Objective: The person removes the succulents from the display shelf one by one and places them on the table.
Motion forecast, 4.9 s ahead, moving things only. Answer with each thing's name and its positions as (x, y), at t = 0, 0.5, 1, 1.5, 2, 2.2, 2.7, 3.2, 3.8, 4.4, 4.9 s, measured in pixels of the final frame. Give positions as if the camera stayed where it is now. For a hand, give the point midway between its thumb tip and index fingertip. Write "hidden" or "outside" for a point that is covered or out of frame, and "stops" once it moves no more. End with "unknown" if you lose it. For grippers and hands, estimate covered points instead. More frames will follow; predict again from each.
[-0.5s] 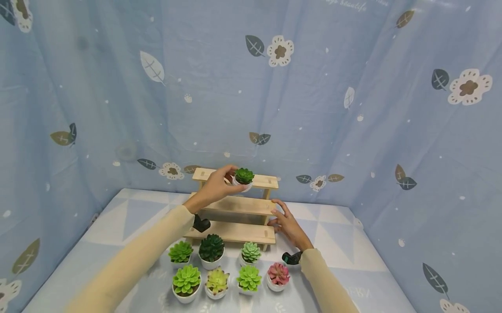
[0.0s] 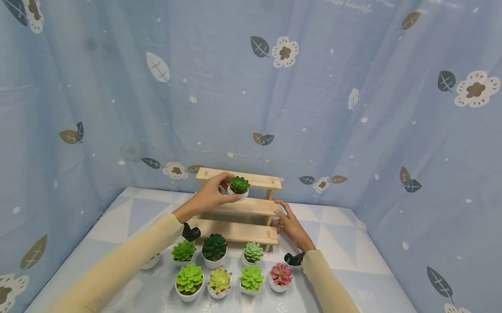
green succulent in white pot: (238, 188) (229, 195) (219, 203) (209, 212) (199, 220) (194, 224) (184, 232) (176, 240) (166, 250) (160, 261) (158, 271)
left hand: (237, 188) (227, 195) (217, 202) (208, 211) (197, 219) (192, 222) (183, 231) (175, 237) (165, 246) (159, 257) (158, 267)

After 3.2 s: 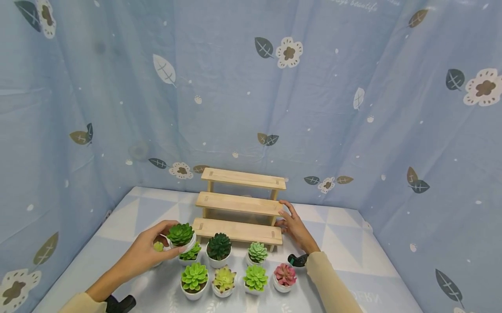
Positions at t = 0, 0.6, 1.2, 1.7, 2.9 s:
green succulent in white pot: (181, 238) (172, 248) (166, 259) (164, 268) (163, 282)
left hand: (180, 235) (171, 245) (164, 255) (163, 264) (162, 280)

